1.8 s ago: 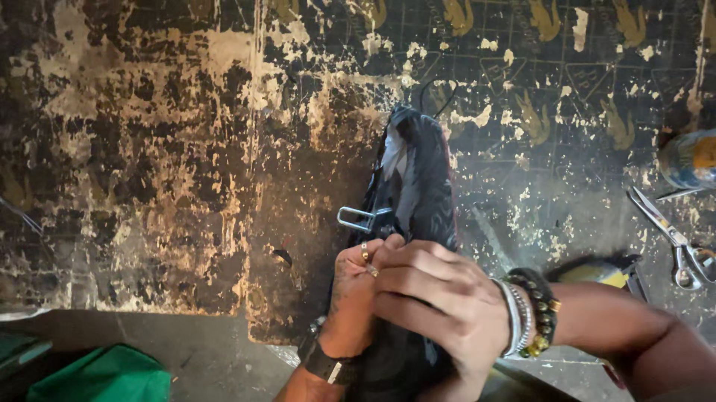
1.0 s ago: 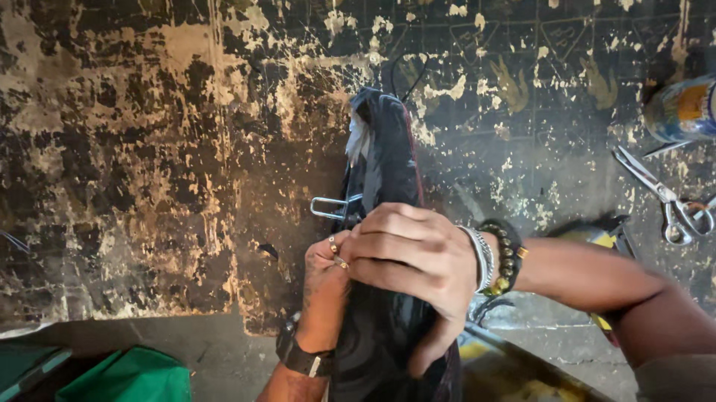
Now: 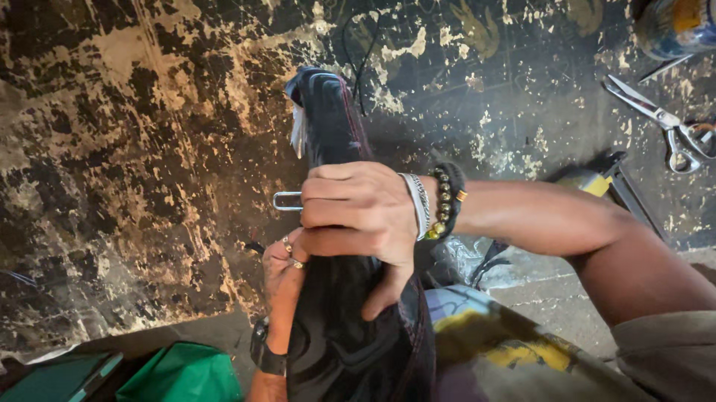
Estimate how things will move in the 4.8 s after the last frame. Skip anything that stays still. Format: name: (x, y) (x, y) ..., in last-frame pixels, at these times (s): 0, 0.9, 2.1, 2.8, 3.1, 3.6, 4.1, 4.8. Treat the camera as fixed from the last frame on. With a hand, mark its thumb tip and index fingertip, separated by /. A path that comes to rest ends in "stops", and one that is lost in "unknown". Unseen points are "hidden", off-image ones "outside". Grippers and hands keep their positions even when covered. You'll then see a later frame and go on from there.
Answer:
black motorcycle seat with red stitching: (352, 279) (352, 270) (374, 263) (335, 212) (343, 211) (344, 218) (342, 210) (337, 207)
yellow pneumatic staple gun: (599, 190) (599, 190) (599, 190) (599, 190) (599, 190) (592, 200) (575, 205) (578, 199)
left hand: (307, 239)/(320, 229) (286, 248)/(304, 247) (391, 197)/(384, 224) (451, 177)/(437, 188) (470, 179)/(455, 192) (476, 173)/(465, 180) (474, 176)/(462, 187) (471, 180)/(459, 190)
right hand: (369, 313)/(306, 242) (382, 332)/(303, 252) (389, 247)/(357, 273) (402, 205)/(376, 223) (523, 210)/(522, 202) (578, 211)/(591, 176) (583, 237)/(579, 221) (581, 233)/(578, 226)

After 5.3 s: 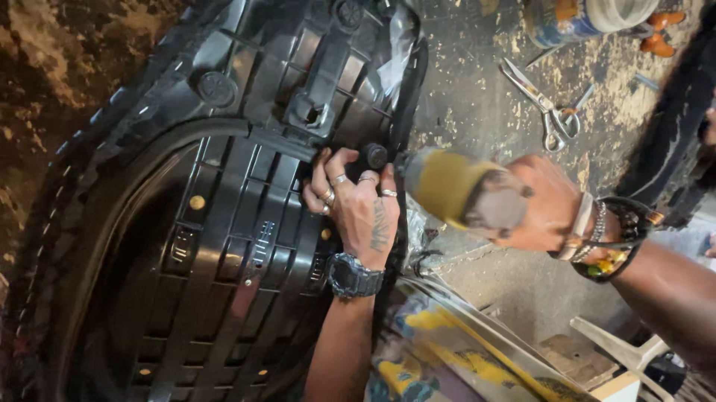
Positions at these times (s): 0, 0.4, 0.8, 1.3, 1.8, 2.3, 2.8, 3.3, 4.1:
black motorcycle seat with red stitching: (229, 218) (246, 212) (274, 201) (254, 209) (241, 215) (246, 229) (227, 229) (221, 223) (232, 226)
yellow pneumatic staple gun: (470, 195) (483, 207) (459, 214) (466, 218) (442, 229) (522, 240) (487, 230) (478, 234) (504, 267)
left hand: (389, 172)/(378, 181) (385, 175)/(368, 181) (384, 175)/(366, 188) (388, 177)/(367, 186) (390, 177)/(373, 185) (396, 214)/(381, 215) (398, 211)/(385, 208) (396, 209)/(386, 204) (392, 220)/(384, 216)
right hand: (485, 227)/(492, 204) (498, 239)/(499, 218) (474, 250)/(475, 217) (490, 252)/(480, 222) (480, 255)/(479, 230) (534, 269)/(540, 251) (491, 265)/(494, 247) (489, 278)/(497, 237) (533, 312)/(522, 280)

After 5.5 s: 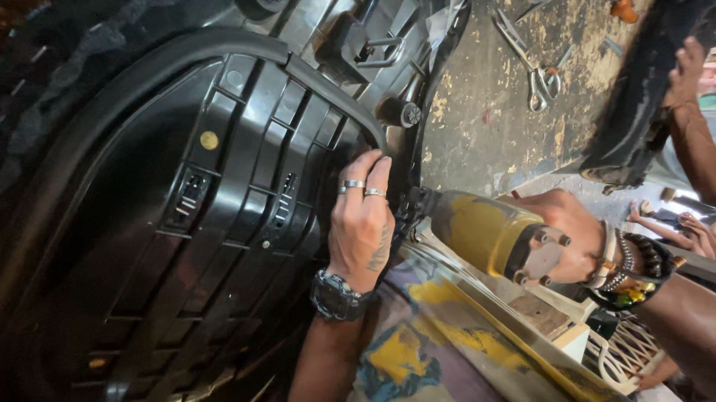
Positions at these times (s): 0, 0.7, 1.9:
black motorcycle seat with red stitching: (235, 184) (521, 138) (521, 138)
yellow pneumatic staple gun: (492, 237) (482, 157) (474, 116)
left hand: (376, 192)/(385, 157) (451, 203)/(455, 203) (473, 214)/(443, 179)
right hand: (519, 265)/(502, 227) (511, 141)/(482, 177) unknown

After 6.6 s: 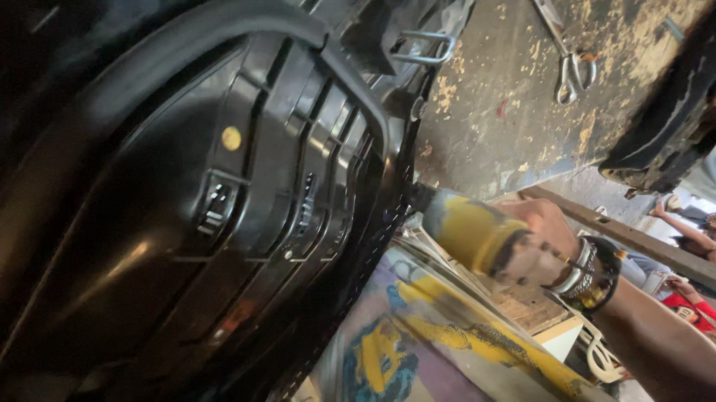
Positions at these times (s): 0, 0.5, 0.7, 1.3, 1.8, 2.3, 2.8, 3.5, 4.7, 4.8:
black motorcycle seat with red stitching: hidden (173, 180) (174, 174) (166, 160) (204, 147) (179, 151) (179, 157) (177, 146) (186, 130) (176, 133)
yellow pneumatic staple gun: (487, 237) (490, 226) (492, 221) (468, 214) (461, 182) (500, 151) (551, 35) (527, 23) (490, 26) (508, 18)
right hand: (480, 267)/(468, 232) (484, 250)/(483, 231) (492, 242)/(493, 230) (472, 235)/(479, 210) (463, 201)/(472, 183) (492, 179)/(496, 148) (553, 93)/(552, 60) (499, 62)/(511, 30) (471, 66)/(473, 26) (478, 61)/(483, 16)

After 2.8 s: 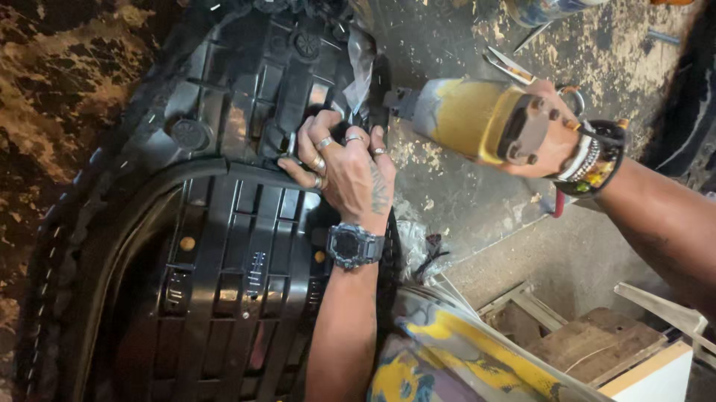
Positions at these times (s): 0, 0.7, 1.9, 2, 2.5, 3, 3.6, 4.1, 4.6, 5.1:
black motorcycle seat with red stitching: (229, 251) (227, 245) (232, 232) (226, 236) (228, 240) (230, 237) (230, 236) (240, 235) stops
yellow pneumatic staple gun: (475, 121) (456, 112) (428, 116) (437, 112) (433, 125) (437, 129) (399, 143) (429, 136) (413, 163) (418, 148)
left hand: (379, 132)/(365, 141) (376, 133)/(366, 141) (369, 135)/(363, 140) (366, 138)/(361, 145) (367, 137)/(362, 142) (367, 139)/(363, 144) (364, 141)/(360, 143) stops
right hand: (488, 162)/(484, 135) (451, 139)/(455, 113) (435, 141)/(429, 111) (437, 138)/(433, 106) (442, 153)/(441, 130) (452, 158)/(440, 130) (443, 166)/(445, 149) (446, 167)/(451, 144) (439, 186)/(441, 148) (452, 172)/(448, 143)

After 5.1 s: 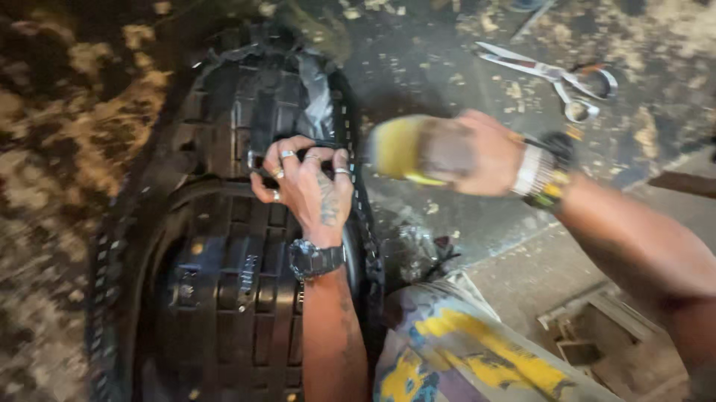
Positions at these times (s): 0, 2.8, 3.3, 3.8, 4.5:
black motorcycle seat with red stitching: (235, 251) hidden (102, 298) (126, 325) (240, 324)
yellow pneumatic staple gun: (420, 151) (509, 173) stops
left hand: (343, 157)/(336, 162) (150, 316)/(177, 261) (193, 365)/(190, 332) (206, 394)/(212, 357) outside/(303, 384)

